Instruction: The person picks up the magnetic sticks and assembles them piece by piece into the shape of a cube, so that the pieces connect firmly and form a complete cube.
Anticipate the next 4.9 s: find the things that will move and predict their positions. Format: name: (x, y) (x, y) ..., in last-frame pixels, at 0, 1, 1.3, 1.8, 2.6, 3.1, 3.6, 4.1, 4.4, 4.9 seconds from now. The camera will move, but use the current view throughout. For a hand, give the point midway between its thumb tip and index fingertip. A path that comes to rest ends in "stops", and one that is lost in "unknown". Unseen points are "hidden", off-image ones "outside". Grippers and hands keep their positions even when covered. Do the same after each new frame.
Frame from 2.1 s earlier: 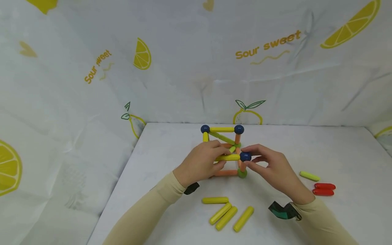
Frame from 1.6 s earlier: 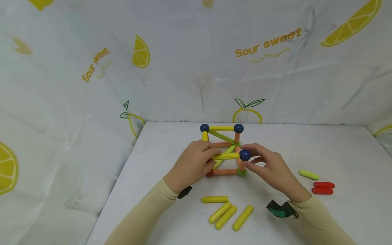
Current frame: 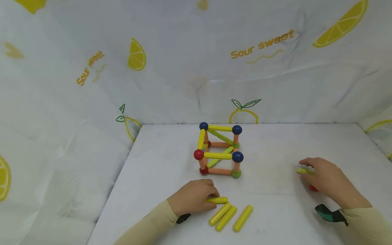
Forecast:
long yellow magnetic stick: (215, 200) (222, 183) (223, 182) (221, 173) (220, 170) hidden hidden hidden hidden hidden
short lime green magnetic stick: (306, 171) (252, 179) (246, 181) (239, 174) (228, 171) (228, 165) (229, 163) (226, 162) stops
left hand: (221, 204) (229, 186) (230, 185) (227, 176) (226, 173) (230, 171) (231, 169) (228, 167) (227, 166) (225, 166)
right hand: (306, 170) (253, 183) (247, 186) (242, 179) (236, 177) (240, 159) (239, 158) stops

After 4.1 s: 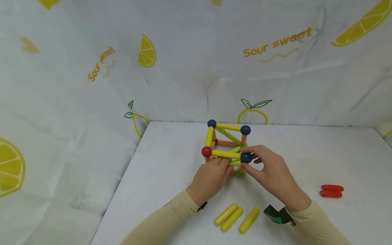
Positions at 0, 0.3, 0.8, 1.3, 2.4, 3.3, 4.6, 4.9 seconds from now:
magnetic stick and ball cube frame: (227, 149) (226, 149) (225, 149) (226, 149) (234, 150) (235, 150) stops
long yellow magnetic stick: (226, 154) (226, 154) (226, 154) (226, 154) (220, 150) (219, 138) stops
long yellow magnetic stick: (226, 214) (226, 214) (226, 214) (226, 214) (226, 214) (226, 214) (241, 167) (240, 160)
left hand: (236, 168) (235, 167) (232, 167) (232, 167) (213, 155) (218, 187) (253, 174) (254, 167)
right hand: (247, 160) (246, 160) (245, 160) (244, 160) (262, 162) (265, 164) (258, 158) (259, 158)

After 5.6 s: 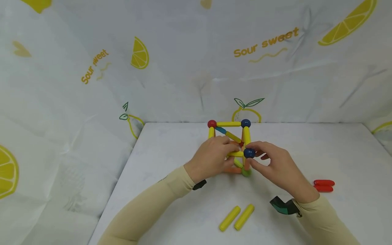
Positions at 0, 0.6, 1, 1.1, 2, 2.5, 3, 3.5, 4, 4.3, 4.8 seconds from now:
long yellow magnetic stick: (230, 218) (230, 218) (230, 218) (230, 218) (224, 200) (230, 182) (231, 182) (230, 182) (228, 181) (228, 168) (230, 165)
short red magnetic stick: (325, 182) (325, 182) (325, 182) (325, 182) (321, 180) (268, 175) (253, 179) (252, 179) (247, 176) (243, 168) (240, 164)
left hand: (242, 155) (228, 154) (229, 165) (233, 180) (233, 202) (238, 185) (239, 185) (240, 184) (240, 181) (234, 172) (237, 168)
right hand: (252, 155) (252, 155) (261, 153) (271, 154) (323, 182) (270, 180) (253, 185) (254, 182) (252, 178) (251, 171) (250, 168)

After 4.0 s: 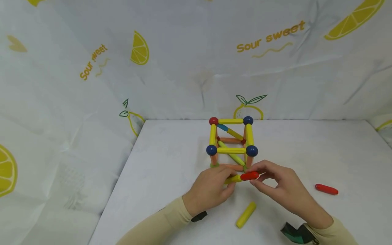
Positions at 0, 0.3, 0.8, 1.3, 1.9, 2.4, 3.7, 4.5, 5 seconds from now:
long yellow magnetic stick: (230, 180) (230, 167) (231, 163) hidden hidden hidden (223, 159) stops
long yellow magnetic stick: (246, 214) (246, 214) (246, 214) (246, 214) (246, 214) (246, 214) (250, 212) (232, 173) (227, 169)
short red magnetic stick: (249, 176) (246, 167) (242, 163) (242, 159) (241, 158) (239, 156) stops
short red magnetic stick: (326, 189) (326, 189) (326, 189) (326, 189) (326, 189) (326, 189) (326, 189) (275, 163) (251, 166)
left hand: (242, 179) (236, 170) (239, 167) (241, 165) (240, 164) (240, 161) (257, 220) (240, 175) (233, 172)
right hand: (254, 177) (254, 170) (252, 167) (252, 154) (253, 155) (253, 154) (321, 180) (278, 168) (253, 171)

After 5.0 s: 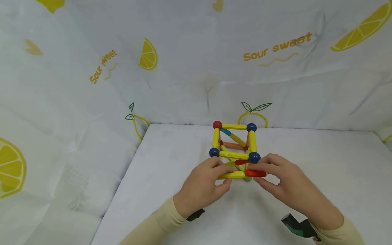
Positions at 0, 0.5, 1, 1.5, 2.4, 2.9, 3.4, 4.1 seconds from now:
long yellow magnetic stick: (231, 176) (232, 175) (232, 177) (232, 142) (231, 140) (230, 141) (230, 141) (231, 144)
short red magnetic stick: (256, 174) (254, 171) (252, 168) (249, 133) (244, 130) (242, 132) (241, 133) (244, 136)
left hand: (237, 178) (240, 177) (241, 179) (238, 147) (239, 144) (236, 145) stops
right hand: (257, 178) (256, 176) (256, 168) (256, 133) (251, 130) stops

